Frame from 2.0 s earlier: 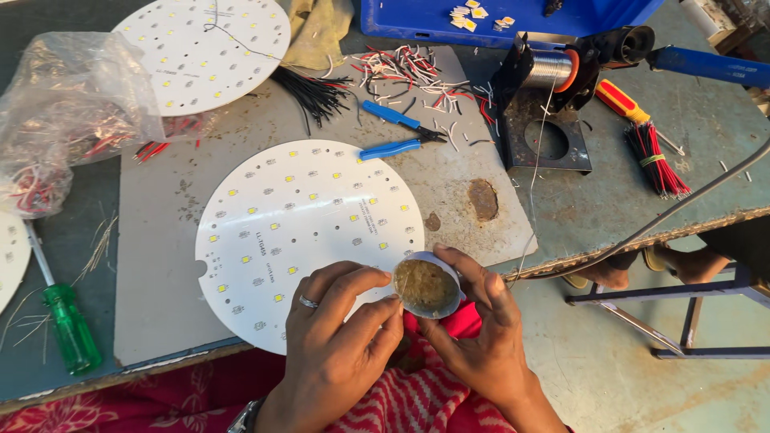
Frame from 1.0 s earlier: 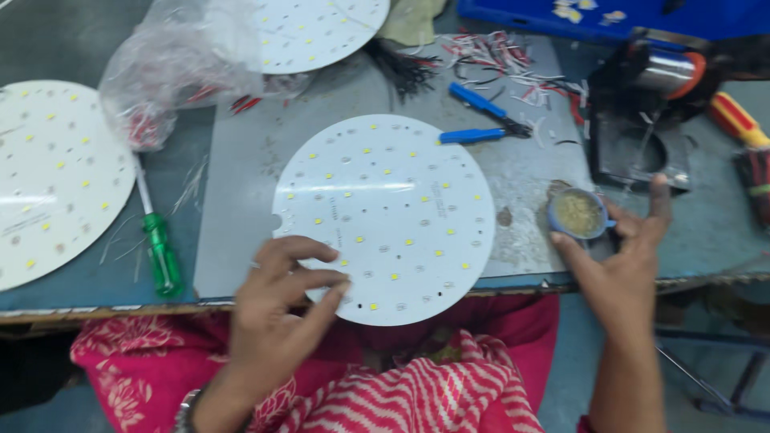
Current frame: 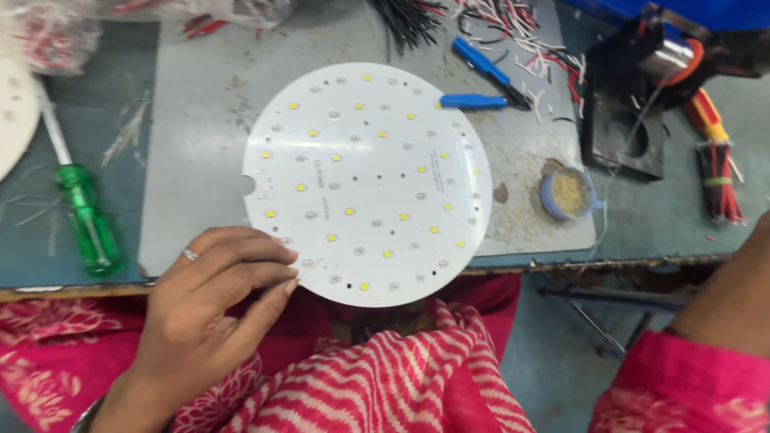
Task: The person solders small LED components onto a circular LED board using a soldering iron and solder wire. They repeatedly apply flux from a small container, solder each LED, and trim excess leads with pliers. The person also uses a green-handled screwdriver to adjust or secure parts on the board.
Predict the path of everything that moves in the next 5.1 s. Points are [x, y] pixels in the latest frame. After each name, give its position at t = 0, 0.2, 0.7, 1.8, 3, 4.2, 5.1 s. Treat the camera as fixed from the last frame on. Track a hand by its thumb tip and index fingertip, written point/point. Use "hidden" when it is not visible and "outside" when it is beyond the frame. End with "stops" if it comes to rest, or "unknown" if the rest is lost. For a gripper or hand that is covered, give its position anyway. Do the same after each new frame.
blue-handled soldering iron: hidden outside [565, 4] [553, 8] [526, 251] [473, 273] [490, 266]
short thin piece of solder wire: [313, 268] [323, 263] [309, 254] [315, 254] [359, 253] hidden hidden
left hand: [290, 283]/[285, 271] [302, 277]/[297, 265] [291, 267]/[283, 258] [301, 270]/[291, 260] [343, 267]/[339, 257] stops
right hand: [720, 171]/[735, 168] [727, 170]/[734, 173] outside outside [573, 253]/[571, 251] [504, 280]/[512, 259] [505, 267]/[520, 255]

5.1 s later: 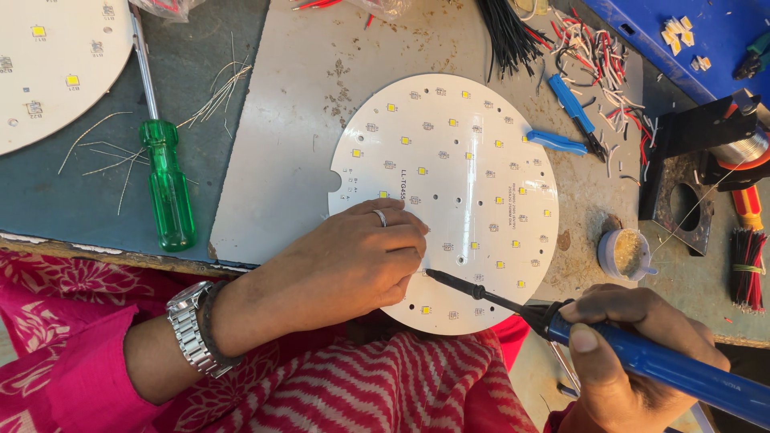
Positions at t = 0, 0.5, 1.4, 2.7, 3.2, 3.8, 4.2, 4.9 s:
blue-handled soldering iron: [590, 333] [630, 334] [608, 333] outside hidden hidden hidden hidden
blue-handled cutting pliers: [570, 127] [570, 127] [570, 127] [570, 127] [601, 103] [540, 293] [498, 292] [494, 303]
right hand: [577, 326]/[585, 314] [635, 334]/[632, 322] [595, 324]/[599, 309] [576, 152]/[614, 89] [562, 120]/[598, 81] [737, 369]/[633, 268] [649, 356]/[566, 272] [616, 352]/[551, 289]

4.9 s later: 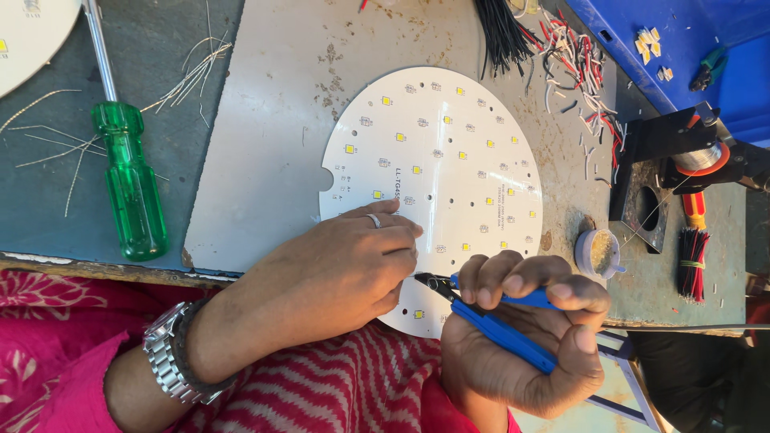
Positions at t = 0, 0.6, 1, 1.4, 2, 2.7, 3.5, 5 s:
small blue flux cup: [598, 253] [598, 253] [598, 253] [589, 251] [584, 251] [482, 331] [491, 323] [577, 255]
blue-handled cutting pliers: [487, 307] [588, 138] [558, 164] stops
short thin piece of solder wire: hidden hidden hidden [430, 317] [448, 320] [469, 324] [442, 318] hidden
left hand: [390, 297]/[391, 278] [364, 289]/[360, 277] [356, 324]/[356, 315] [407, 322]/[408, 310] [413, 327]/[412, 318] [459, 343]/[449, 347] [428, 326]/[421, 317] [429, 296]/[429, 284]
right hand: [605, 355]/[546, 296] [596, 155]/[594, 119] [560, 213]/[626, 167] [545, 261]/[642, 228] [552, 257]/[639, 245] [440, 349]/[565, 352] [456, 342]/[588, 325] [752, 339]/[726, 344]

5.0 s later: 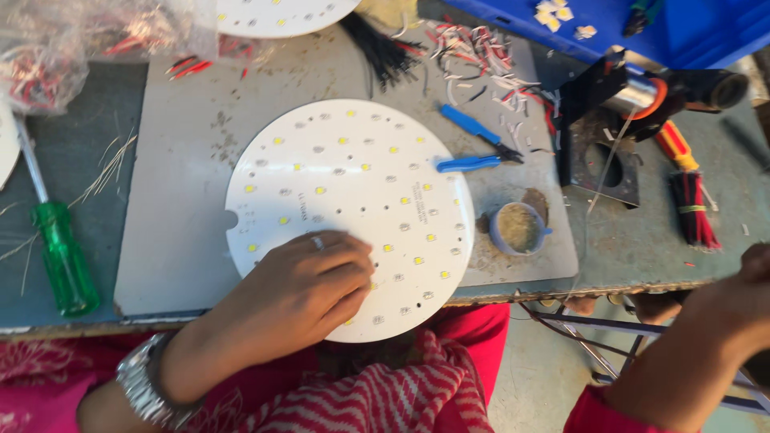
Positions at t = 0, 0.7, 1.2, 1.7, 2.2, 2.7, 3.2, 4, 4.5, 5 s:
blue-handled soldering iron: hidden [579, 312] [543, 310] [561, 299] [545, 306] [560, 298] [548, 301] [569, 302] outside [767, 116]
left hand: [363, 300]/[359, 288] [377, 291]/[375, 287] [375, 285]/[377, 280] [376, 288]/[376, 288] [376, 290]/[376, 288] [376, 288]/[375, 288] [378, 288]/[378, 284] [378, 285]/[377, 282] [372, 293]/[372, 280] [375, 287]/[377, 272]
right hand: outside/[763, 285] [579, 302]/[571, 292] [529, 299]/[532, 296] [558, 287]/[555, 283] [529, 291]/[531, 293] [554, 283]/[553, 282] [529, 289]/[532, 286] [559, 291]/[561, 291] outside [607, 132]/[633, 89]

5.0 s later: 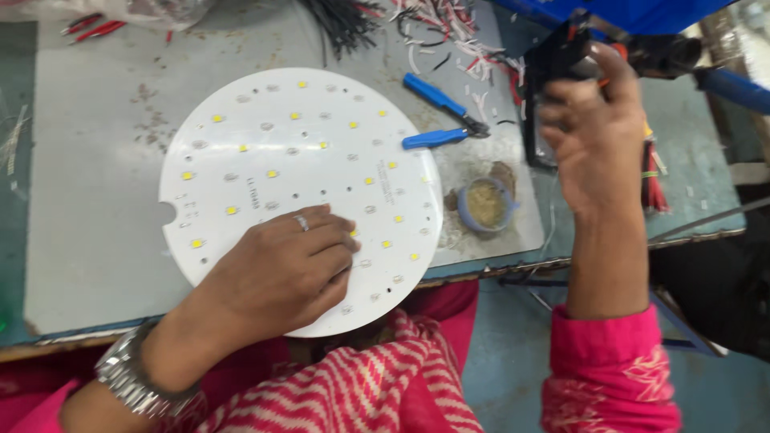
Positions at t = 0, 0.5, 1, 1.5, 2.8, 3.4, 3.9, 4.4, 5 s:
blue-handled cutting pliers: [445, 121] [447, 114] [574, 193] [452, 254] [433, 269] [433, 268] [432, 267] [501, 232] [475, 74]
right hand: [573, 99]/[596, 54] [434, 148]/[417, 67] [646, 200]/[642, 110] [612, 332]/[498, 201] [537, 300]/[479, 235] [528, 293]/[474, 232] [525, 290]/[472, 236] [609, 271]/[556, 175] [459, 80]/[466, 45]

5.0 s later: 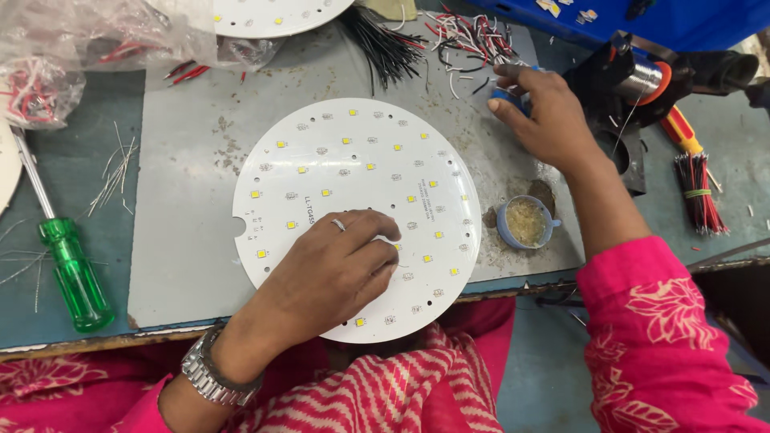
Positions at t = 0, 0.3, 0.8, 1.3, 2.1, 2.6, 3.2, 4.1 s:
small blue flux cup: [526, 223] [526, 223] [509, 241] [484, 298] [537, 212] [540, 196] stops
blue-handled soldering iron: outside outside outside outside hidden hidden hidden [584, 342]
blue-handled cutting pliers: [513, 96] [538, 109] stops
short thin piece of solder wire: hidden hidden hidden [464, 290] [386, 309] hidden hidden hidden
left hand: [387, 273]/[385, 263] [381, 272]/[381, 260] [442, 305]/[446, 294] [448, 303]/[448, 293] [370, 322]/[367, 312] [353, 348]/[354, 331] [400, 315]/[393, 314] [398, 320]/[396, 310]
right hand: [497, 102]/[503, 70] [543, 201]/[568, 136] [480, 271]/[548, 205] [453, 322]/[545, 277] [504, 235]/[604, 168] [715, 166]/[692, 163] [732, 189]/[710, 194] [619, 337]/[612, 328]

